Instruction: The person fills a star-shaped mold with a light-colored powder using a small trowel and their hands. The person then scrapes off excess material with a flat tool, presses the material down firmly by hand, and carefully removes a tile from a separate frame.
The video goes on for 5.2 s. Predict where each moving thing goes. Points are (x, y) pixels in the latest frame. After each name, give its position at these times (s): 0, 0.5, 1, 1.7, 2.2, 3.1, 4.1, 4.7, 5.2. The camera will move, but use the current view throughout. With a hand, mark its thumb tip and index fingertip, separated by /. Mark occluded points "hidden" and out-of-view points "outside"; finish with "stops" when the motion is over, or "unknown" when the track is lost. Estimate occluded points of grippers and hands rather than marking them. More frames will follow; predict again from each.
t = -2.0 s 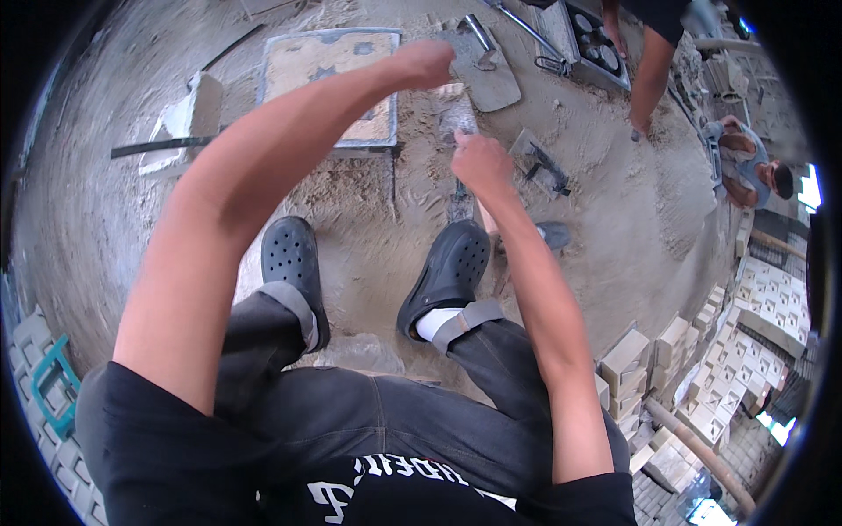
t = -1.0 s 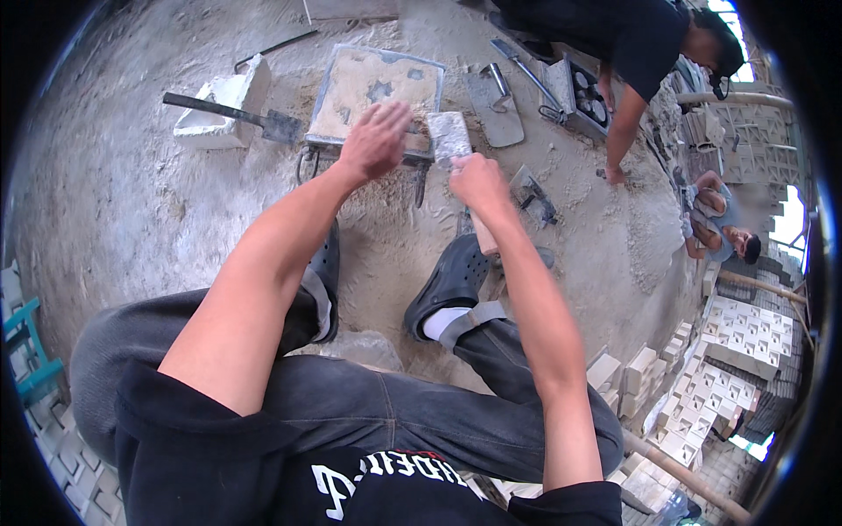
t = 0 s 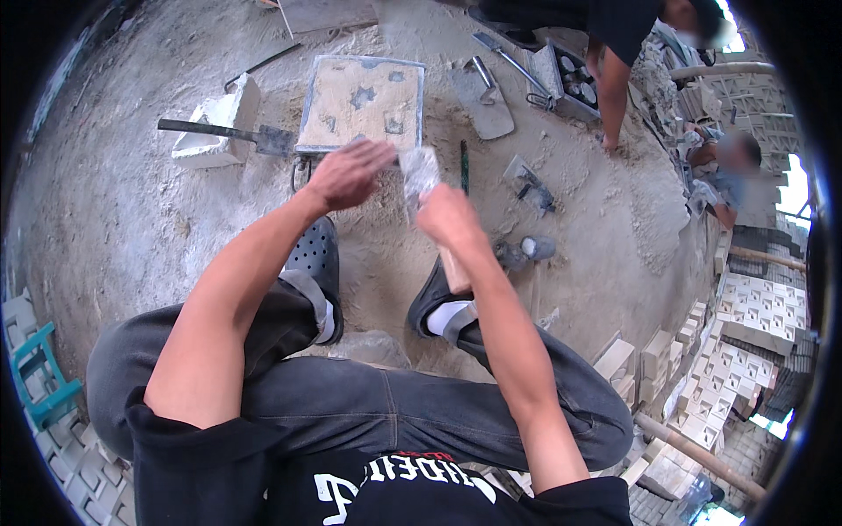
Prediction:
flat wooden paddle with silvery head: (429, 197) (422, 190) (463, 189) (482, 220) (555, 311) (469, 296) (356, 81) (402, 80) (360, 136)
left hand: (370, 177)/(392, 148) (373, 161)/(373, 128) (404, 138)/(401, 105) (429, 165)/(414, 125) (411, 124)/(365, 96) (276, 85)/(257, 83) (236, 255)/(231, 247) (308, 119)/(307, 105) (326, 152)/(340, 117)
right hand: (427, 208)/(429, 203) (419, 208)/(421, 204) (461, 198)/(462, 196) (486, 232)/(487, 227) (559, 328)/(557, 320) (465, 310)/(467, 296) (373, 89)/(370, 89) (408, 87)/(402, 87) (362, 148)/(366, 146)

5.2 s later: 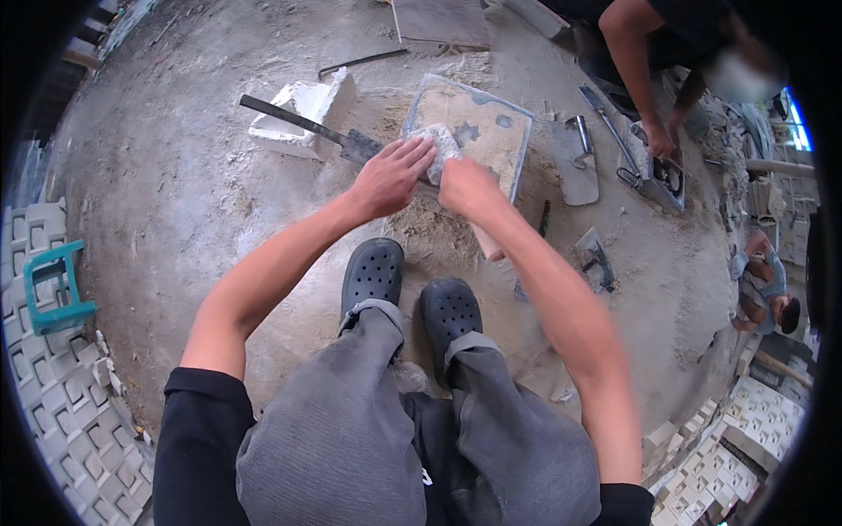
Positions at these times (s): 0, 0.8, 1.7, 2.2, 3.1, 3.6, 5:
flat wooden paddle with silvery head: (450, 172) (502, 256) (521, 299) (542, 237) (452, 152) (480, 244) (478, 238)
left hand: (411, 178)/(434, 146) (433, 177)/(405, 132) (486, 163)/(501, 140) (470, 155)/(492, 140) (403, 151)/(410, 126) (378, 181)/(382, 159) (362, 186)/(365, 163)
right hand: (449, 186)/(453, 184) (506, 269)/(504, 259) (515, 303)/(514, 292) (538, 249)/(539, 237) (454, 163)/(458, 169) (487, 259)/(479, 238) (490, 251)/(484, 234)

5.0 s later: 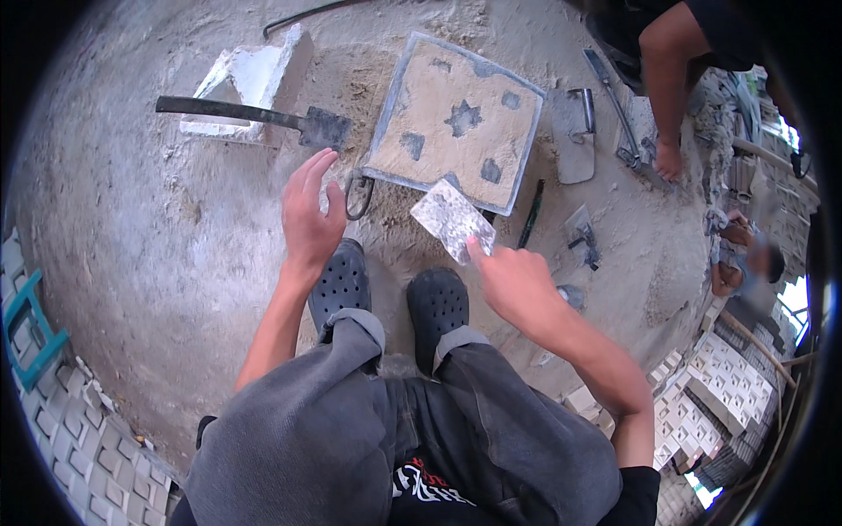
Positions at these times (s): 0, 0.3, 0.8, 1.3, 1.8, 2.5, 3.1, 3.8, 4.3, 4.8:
flat wooden paddle with silvery head: (475, 245) (468, 192) (510, 214) (539, 259) (545, 254) (553, 236) (556, 203) (559, 172) (533, 125) (587, 134)
left hand: (332, 184)/(334, 156) (347, 185)/(351, 155) (337, 183)/(339, 154) (330, 184)/(333, 154) (329, 184)/(333, 154) (327, 184)/(330, 155) (324, 187)/(328, 158) (314, 188)/(315, 159) (331, 190)/(335, 160) (327, 192)/(330, 162)
right hand: (490, 263)/(481, 238) (489, 217)/(471, 188) (529, 244)/(510, 212) (552, 280)/(537, 251) (562, 275)/(543, 250) (569, 259)/(554, 233) (572, 222)/(557, 205) (580, 189)/(583, 188) (557, 139)/(560, 139) (605, 144)/(604, 143)

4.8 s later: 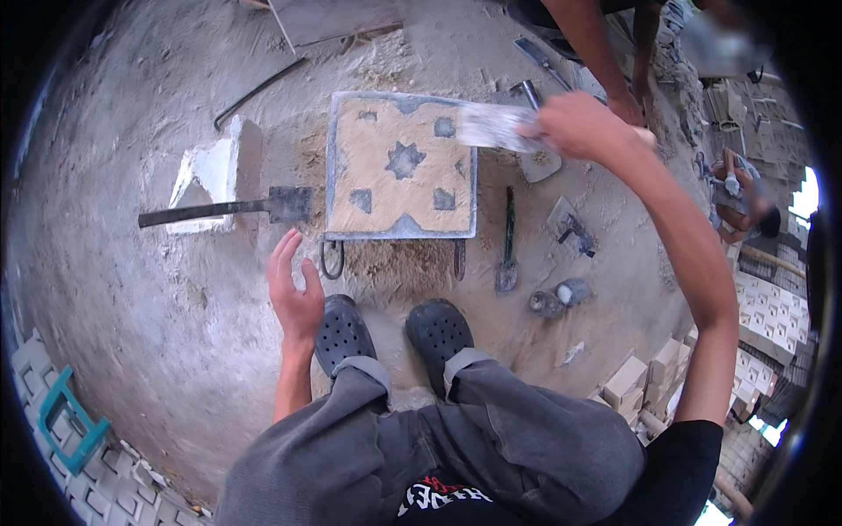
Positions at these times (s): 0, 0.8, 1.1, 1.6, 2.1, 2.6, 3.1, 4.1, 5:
flat wooden paddle with silvery head: (526, 129) (447, 110) (541, 129) (461, 113) (379, 103) (570, 169) (502, 219) (505, 127) (471, 118)
left hand: (300, 262)/(295, 236) (305, 258)/(300, 231) (298, 261)/(292, 236) (304, 264)/(296, 239) (309, 262)/(301, 237) (370, 215)/(357, 172) (427, 169)/(442, 124) (357, 105)/(358, 68) (396, 169)/(386, 110)
right hand: (547, 132)/(547, 132) (481, 106)/(479, 106) (555, 126)/(547, 131) (486, 113)/(466, 122) (404, 97)/(394, 107) (578, 179)/(561, 170) (510, 229)/(503, 223) (509, 136)/(500, 124) (491, 138)/(472, 121)

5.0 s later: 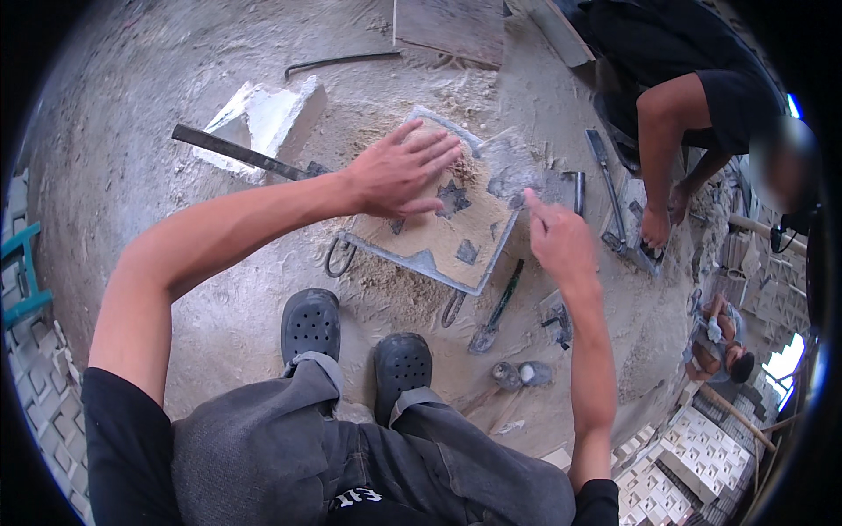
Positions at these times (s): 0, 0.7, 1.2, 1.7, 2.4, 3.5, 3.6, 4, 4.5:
flat wooden paddle with silvery head: (528, 191) (493, 175) (546, 149) (518, 173) (551, 184) (568, 237) (576, 246) (555, 211) (554, 227)
left hand: (440, 204)/(458, 145) (445, 205)/(463, 162) (412, 175)/(422, 116) (465, 235)/(479, 174) (433, 266)/(452, 227) (433, 217)/(438, 151) (453, 221)/(455, 154) (482, 298)/(509, 263) (461, 251)/(482, 212)
right hand: (536, 217)/(527, 193) (520, 191)/(490, 173) (572, 163)/(546, 151) (545, 181)/(513, 171) (573, 201)/(550, 188) (586, 251)/(566, 236) (592, 256)/(574, 242) (572, 228)/(556, 214) (571, 242)/(555, 229)

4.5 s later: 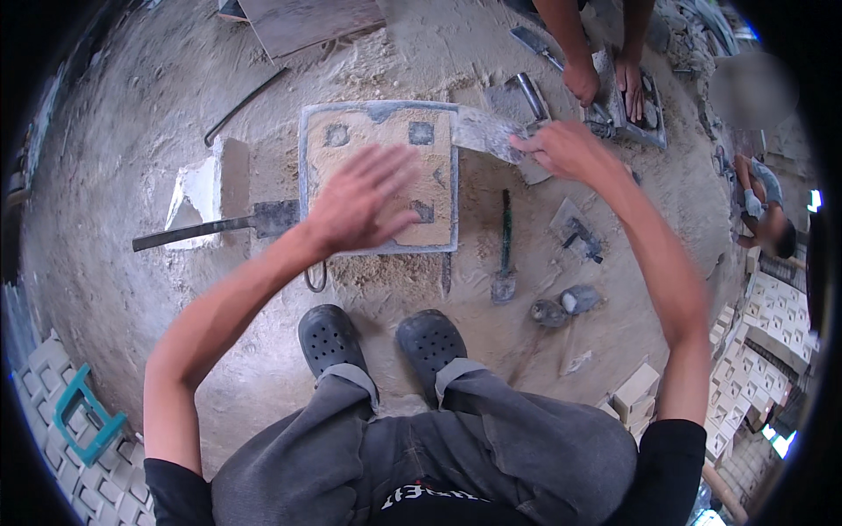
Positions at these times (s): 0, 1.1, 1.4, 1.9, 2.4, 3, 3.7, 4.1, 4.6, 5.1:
flat wooden paddle with silvery head: (513, 142) (471, 121) (485, 127) (481, 108) (475, 120) (504, 129) (490, 129) (532, 127) (491, 135) (510, 273)
left hand: (415, 215)/(417, 166) (441, 102)/(427, 107) (436, 75)/(427, 83) (392, 88)/(409, 82) (375, 109)/(395, 83) (368, 157)/(390, 128) (335, 135)/(353, 103) (392, 136)/(391, 90) (418, 266)/(435, 222) (492, 186)/(484, 136)
right hand: (539, 149)/(517, 144) (472, 124)/(475, 133) (488, 139)/(484, 136) (505, 129)/(486, 109) (500, 123)/(481, 118) (532, 135)/(506, 126) (508, 131)/(489, 129) (555, 133)/(533, 124) (503, 137)/(496, 137) (518, 285)/(513, 270)

